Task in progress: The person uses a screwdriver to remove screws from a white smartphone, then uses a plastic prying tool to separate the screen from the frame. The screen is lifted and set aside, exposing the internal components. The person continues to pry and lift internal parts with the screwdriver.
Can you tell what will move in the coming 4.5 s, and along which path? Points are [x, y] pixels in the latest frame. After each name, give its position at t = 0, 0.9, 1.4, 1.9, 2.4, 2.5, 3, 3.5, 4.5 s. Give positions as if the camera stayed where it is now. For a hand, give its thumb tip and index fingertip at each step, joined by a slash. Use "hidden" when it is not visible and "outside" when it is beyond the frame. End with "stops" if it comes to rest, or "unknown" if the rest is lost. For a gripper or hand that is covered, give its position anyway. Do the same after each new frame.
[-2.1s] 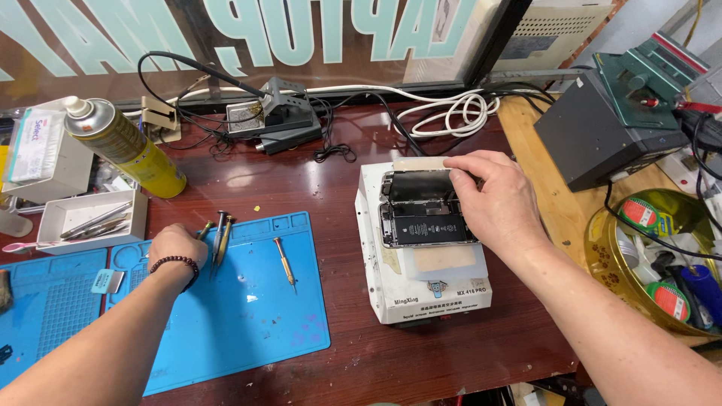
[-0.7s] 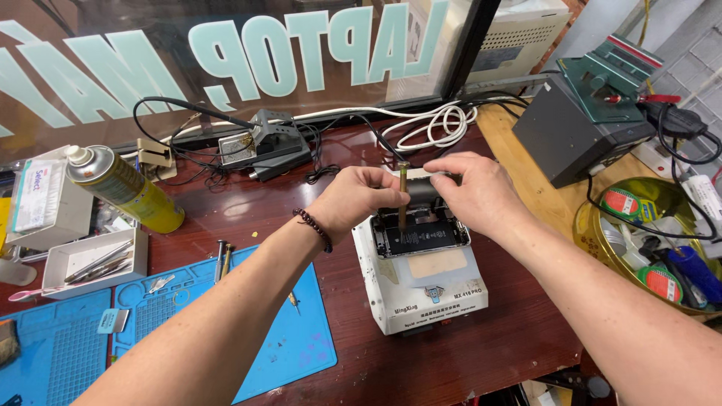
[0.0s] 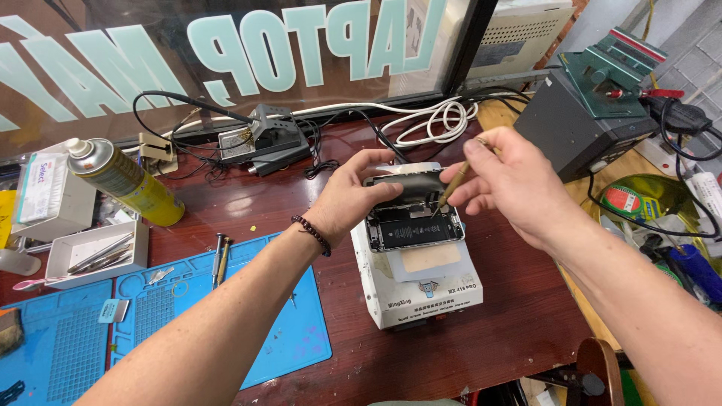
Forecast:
brass precision screwdriver: [456, 180] [452, 193] [429, 201] [432, 203] [436, 201] [440, 199] [461, 189] [462, 169] [426, 194]
opened white smartphone: [411, 212] [411, 210] [409, 210] [412, 211] [416, 210] [418, 211] [410, 210] [388, 211] [385, 214]
left hand: [397, 188]/[394, 161] [360, 169]/[379, 182] [363, 168]/[380, 181] [366, 170]/[384, 182] [372, 170]/[389, 180] [374, 169]/[388, 180] [361, 169]/[376, 174] [333, 175]/[349, 185] [331, 178]/[343, 185]
right hand: [467, 147]/[462, 152] [444, 190]/[449, 172] [424, 185]/[430, 180] [433, 192]/[437, 188] [440, 195]/[442, 188] [444, 198]/[443, 188] [457, 193]/[456, 185] [476, 167]/[477, 166] [436, 198]/[414, 180]

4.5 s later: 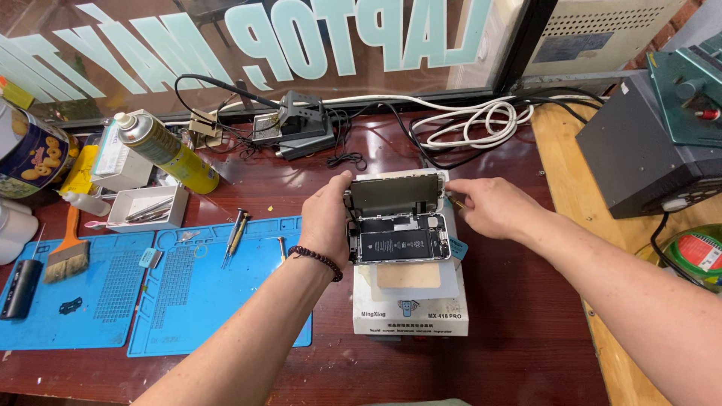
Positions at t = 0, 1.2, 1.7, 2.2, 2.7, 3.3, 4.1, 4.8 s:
brass precision screwdriver: [456, 202] [507, 198] [482, 182] [430, 191] [432, 192] [428, 192] hidden hidden
left hand: [346, 173]/[360, 181] [349, 171]/[363, 179] [355, 168]/[370, 178] [366, 170]/[380, 178] [368, 167]/[382, 177] [366, 168]/[382, 176] [368, 172]/[384, 180] [370, 173]/[386, 180]
right hand: [465, 209]/[446, 185] [501, 186]/[483, 178] [463, 187]/[464, 164] [421, 197]/[427, 158] [423, 197]/[428, 154] [420, 197]/[423, 158] [395, 213]/[395, 189] [398, 206]/[406, 194]

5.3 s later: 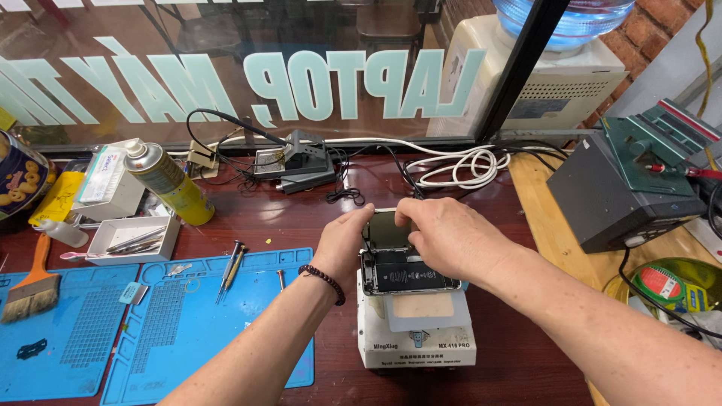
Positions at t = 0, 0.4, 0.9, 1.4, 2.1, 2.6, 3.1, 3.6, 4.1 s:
brass precision screwdriver: hidden [434, 226] [508, 209] [451, 236] [450, 241] [492, 223] [464, 206] [444, 220] [446, 220]
opened white smartphone: [406, 253] [405, 248] [402, 248] [394, 251] [392, 252] [388, 252] [402, 249] [408, 248] [410, 248]
left hand: [368, 206]/[382, 213] [366, 204]/[378, 212] [361, 205]/[376, 212] [352, 206]/[364, 215] [347, 208]/[360, 218] [344, 207]/[357, 215] [360, 200]/[376, 213] [369, 203]/[381, 210] [371, 203]/[383, 211]
right hand: [408, 238]/[404, 226] [428, 227]/[423, 214] [516, 208]/[512, 209] [458, 238]/[461, 239] [456, 250]/[448, 239] [502, 214]/[480, 198] [454, 213]/[463, 178] [435, 225]/[440, 183] [436, 226]/[439, 185]

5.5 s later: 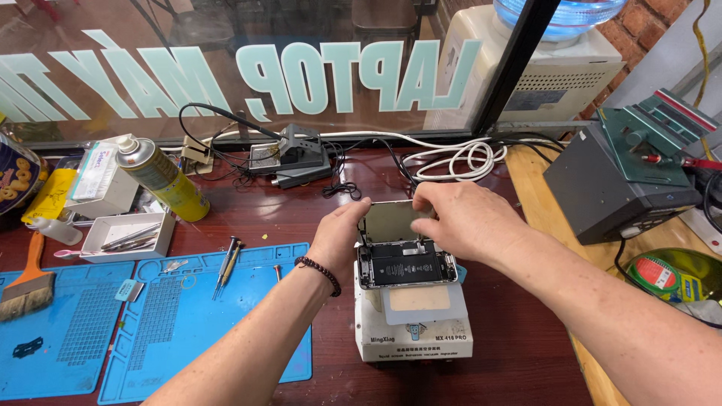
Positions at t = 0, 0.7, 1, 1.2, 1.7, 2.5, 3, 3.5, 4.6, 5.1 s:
brass precision screwdriver: [428, 224] [429, 223] [446, 212] [478, 205] [452, 231] [453, 230] [485, 211] [461, 221] [441, 234] [445, 234]
left hand: [366, 200]/[376, 205] [364, 196]/[377, 205] [363, 196]/[377, 203] [361, 195]/[375, 202] [355, 193]/[371, 203] [357, 195]/[371, 202] [356, 195]/[369, 202] [351, 195]/[366, 204] stops
right hand: [422, 223]/[422, 212] [424, 218]/[425, 212] [440, 212]/[437, 206] [481, 198]/[477, 196] [450, 227]/[449, 223] [451, 225]/[450, 220] [493, 203]/[489, 202] [468, 218]/[471, 217] [454, 240]/[431, 223] [457, 237]/[442, 217]

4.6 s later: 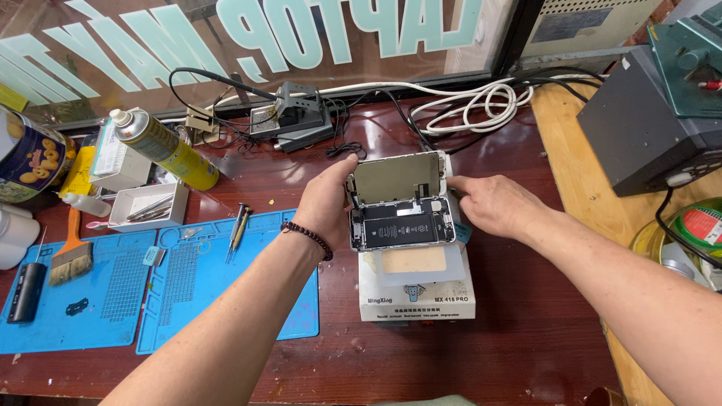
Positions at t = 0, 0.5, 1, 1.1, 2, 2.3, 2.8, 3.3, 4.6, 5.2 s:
brass precision screwdriver: [456, 192] [460, 192] [455, 194] [442, 197] [444, 196] [437, 199] [426, 201] [520, 161] [519, 187] [437, 192]
opened white smartphone: [400, 202] [401, 202] [405, 200] [407, 200] [424, 202] [421, 200] [416, 198] stops
small metal connector bracket: [408, 210] [408, 210] [408, 210] [408, 210] [408, 210] [408, 210] [409, 210] [487, 166] hidden hidden
left hand: [352, 157]/[369, 165] [350, 157]/[368, 166] [356, 157]/[370, 164] [361, 153]/[376, 161] [384, 156]/[399, 161] [380, 157]/[394, 162] [375, 154]/[388, 162] [368, 155]/[383, 164] [361, 157]/[376, 178] [359, 153]/[377, 160]
right hand: [469, 197]/[446, 180] [473, 194]/[458, 174] [439, 209]/[445, 202] [424, 210]/[431, 198] [437, 207]/[443, 207] [434, 211]/[439, 210] [436, 210]/[442, 202] [502, 162]/[503, 175] [512, 167]/[501, 171] [434, 208]/[429, 195]

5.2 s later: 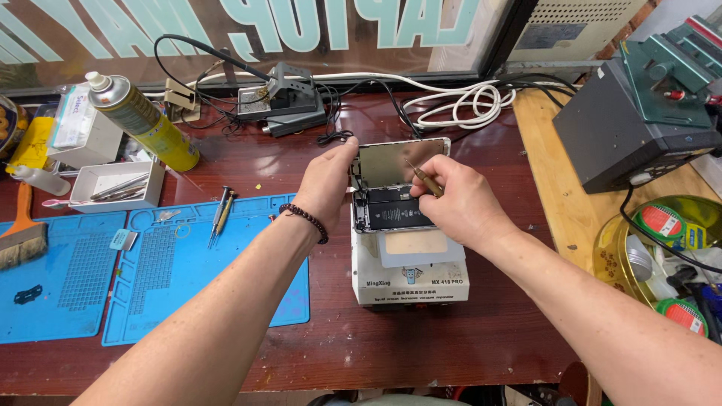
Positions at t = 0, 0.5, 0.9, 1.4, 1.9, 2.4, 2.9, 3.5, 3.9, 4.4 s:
brass precision screwdriver: [429, 183] [414, 189] [407, 196] [418, 186] [443, 175] [464, 171] [464, 171] [462, 170] [455, 171] [451, 183]
right hand: [425, 197]/[420, 185] [420, 194]/[418, 188] [426, 198]/[420, 195] [421, 197]/[411, 182] [432, 186]/[428, 175] [448, 187]/[446, 177] [448, 186]/[447, 176] [443, 184]/[443, 175] [440, 177]/[434, 170] [438, 186]/[436, 179]

